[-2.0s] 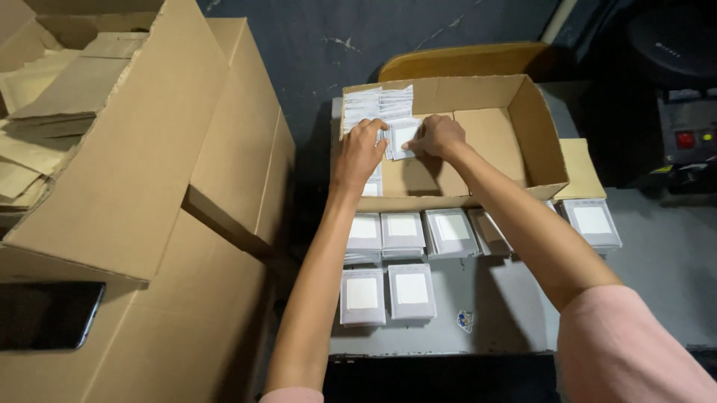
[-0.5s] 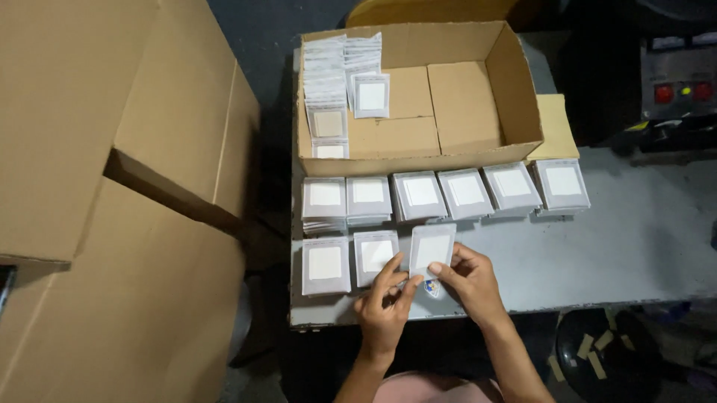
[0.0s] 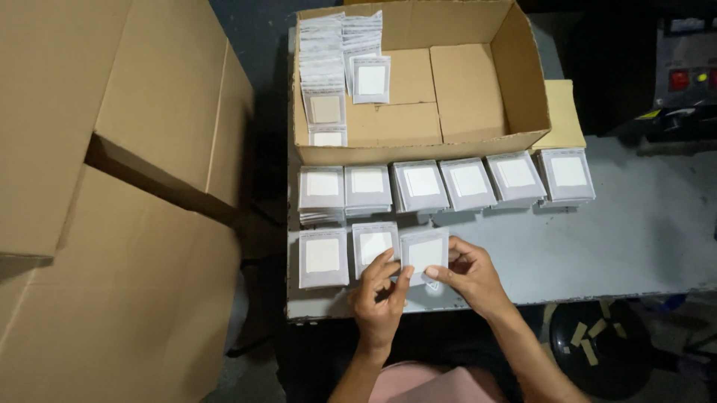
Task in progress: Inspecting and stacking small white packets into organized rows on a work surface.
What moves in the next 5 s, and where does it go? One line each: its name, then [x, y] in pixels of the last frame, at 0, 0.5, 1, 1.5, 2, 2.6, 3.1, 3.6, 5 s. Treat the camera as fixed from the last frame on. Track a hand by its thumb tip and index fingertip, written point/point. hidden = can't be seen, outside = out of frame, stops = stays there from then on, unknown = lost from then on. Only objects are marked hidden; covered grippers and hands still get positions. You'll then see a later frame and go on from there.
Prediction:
small white packet: [425, 254] [434, 267] [428, 280] [432, 277] [446, 269] [431, 269] [435, 256] [431, 263] [427, 257]
left hand: [409, 270]/[389, 254] [422, 274]/[405, 253] [414, 272]/[410, 269] [423, 274]/[414, 263] [430, 277]/[422, 279] [417, 277]/[410, 272] [419, 273]/[409, 278] [419, 276]/[407, 279] [409, 265]/[405, 281]
right hand: [428, 269]/[426, 254] [436, 255]/[435, 258] [427, 266]/[426, 269] [431, 263]/[433, 264] [440, 257]/[444, 260] [430, 268]/[437, 267] [438, 256]/[436, 245] [434, 263]/[435, 259] [427, 267]/[434, 254]

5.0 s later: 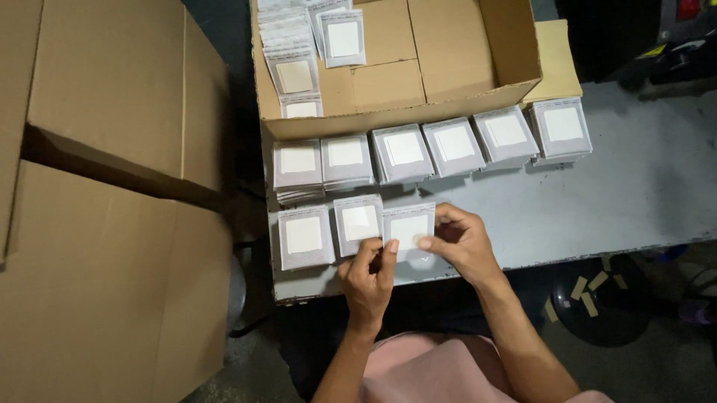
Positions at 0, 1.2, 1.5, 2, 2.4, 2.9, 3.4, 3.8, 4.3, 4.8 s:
small white packet: [409, 231] [413, 256] [416, 262] [410, 261] [416, 247] [396, 230] [421, 227] [431, 230] [411, 247] [410, 255]
left hand: [390, 241]/[387, 257] [398, 246]/[381, 230] [388, 246]/[385, 233] [385, 241]/[384, 234] [406, 248]/[391, 232] [378, 240]/[369, 233] [380, 243]/[368, 235] [379, 247]/[362, 237] [398, 244]/[381, 225] [393, 242]/[395, 244]
right hand: [409, 241]/[416, 226] [413, 250]/[417, 217] [423, 233]/[421, 208] [422, 224]/[418, 205] [421, 234]/[427, 199] [406, 252]/[415, 189] [419, 237]/[427, 184] [424, 235]/[429, 223] [409, 248]/[413, 233] [416, 237]/[411, 245]

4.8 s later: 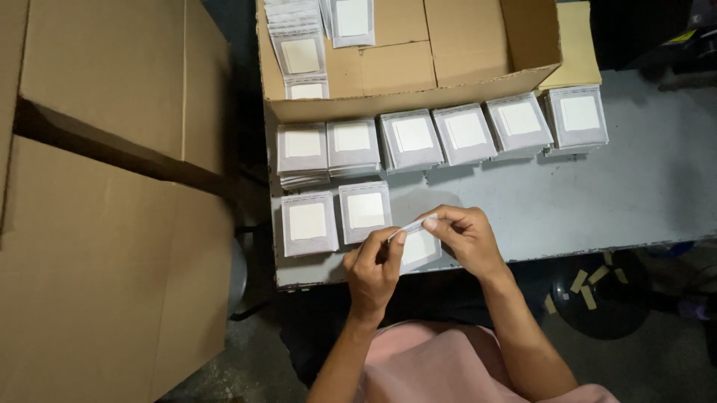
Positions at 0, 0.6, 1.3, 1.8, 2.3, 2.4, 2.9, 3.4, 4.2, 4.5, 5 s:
small white packet: [418, 244] [423, 225] [418, 210] [434, 195] [350, 220] [347, 221] [349, 223] [354, 220] stops
left hand: [401, 230]/[403, 232] [413, 239]/[401, 248] [395, 231]/[395, 245] [397, 256]/[393, 268] [300, 269]/[296, 269] [302, 261]/[295, 257] [316, 253]/[306, 244] [313, 241]/[309, 225] [313, 175]/[306, 153] [317, 52]/[318, 41] [308, 46]/[311, 45]
right hand: [425, 226]/[418, 234] [433, 216]/[434, 210] [433, 203]/[425, 203] [452, 199]/[450, 200] [375, 218]/[379, 202] [371, 218]/[377, 198] [374, 218]/[384, 195] [383, 212]/[387, 196] [471, 202]/[471, 191] [450, 105]/[453, 90] [364, 27]/outside

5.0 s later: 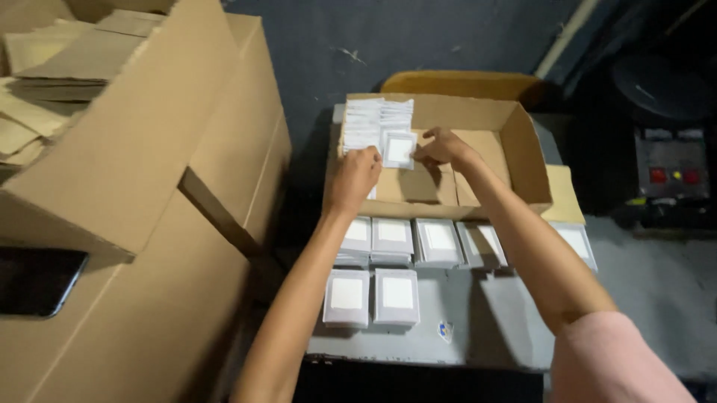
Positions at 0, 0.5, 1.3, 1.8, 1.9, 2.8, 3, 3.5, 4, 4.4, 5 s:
small white packet: [399, 149] [414, 150] [456, 283] [448, 302] [445, 308] [453, 330] [454, 329] [464, 323] [461, 325] [467, 314] [477, 308]
left hand: [376, 163]/[378, 163] [381, 157]/[382, 155] [448, 292]/[434, 285] [443, 314]/[426, 295] [432, 308]/[419, 294] [444, 319]/[439, 320] [442, 317]/[438, 322] [456, 328]/[444, 325] stops
right hand: [412, 158]/[424, 139] [423, 149]/[424, 144] [455, 298]/[462, 284] [456, 310]/[456, 313] [453, 314]/[453, 315] [456, 318]/[455, 321] [452, 320]/[452, 320] [462, 318]/[464, 320] [470, 321]/[461, 308] [464, 321]/[463, 309] [470, 317]/[471, 304]

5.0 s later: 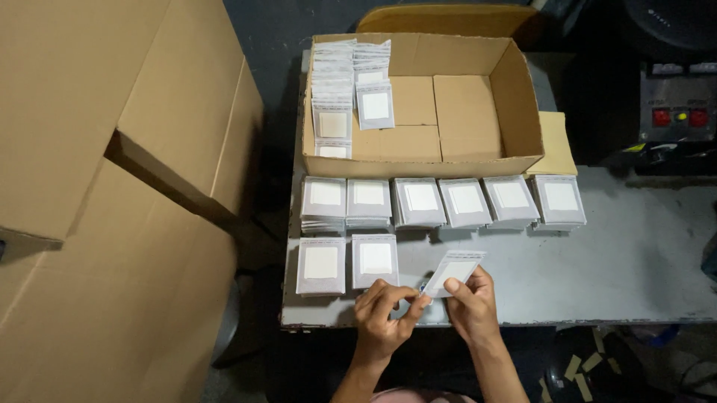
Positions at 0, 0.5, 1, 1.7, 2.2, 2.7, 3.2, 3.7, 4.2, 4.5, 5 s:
small white packet: [454, 273] [430, 271] [426, 280] [430, 287] [441, 288] [429, 286] [426, 272] [432, 277] [423, 271] [431, 279] [427, 288]
left hand: [428, 297]/[413, 297] [421, 291]/[405, 281] [415, 280]/[407, 275] [425, 284]/[417, 293] [438, 308]/[423, 296] [413, 279]/[410, 290] [408, 272]/[405, 283] [414, 282]/[404, 268] [405, 277]/[388, 260] [417, 280]/[400, 264] [417, 277]/[401, 266]
right hand: [448, 281]/[449, 267] [437, 284]/[442, 269] [436, 276]/[441, 280] [444, 269]/[438, 276] [441, 274]/[444, 276] [443, 264]/[431, 269] [425, 276]/[429, 268] [430, 287]/[439, 285] [427, 278]/[441, 270] [427, 274]/[447, 236] [433, 272]/[440, 243]

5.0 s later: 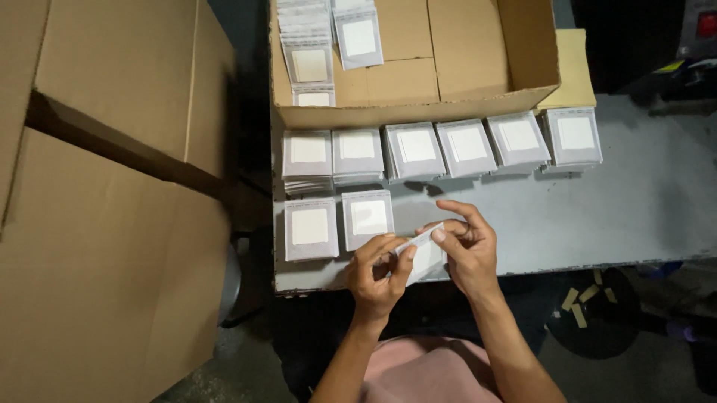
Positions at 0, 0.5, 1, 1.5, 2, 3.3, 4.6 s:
small white packet: [423, 255] [420, 246] [414, 239] [420, 235] [380, 226] [355, 232] [355, 232]
left hand: [413, 242]/[394, 232] [415, 251]/[388, 246] [399, 261]/[376, 260] [396, 266]/[375, 267] [310, 276]/[298, 272] [319, 250]/[318, 236] [314, 59]/[317, 60]
right hand: [431, 233]/[438, 201] [422, 245]/[432, 234] [418, 256]/[426, 222] [434, 239]/[432, 227] [396, 233]/[399, 217] [411, 231]/[408, 219] [364, 41]/[382, 32]

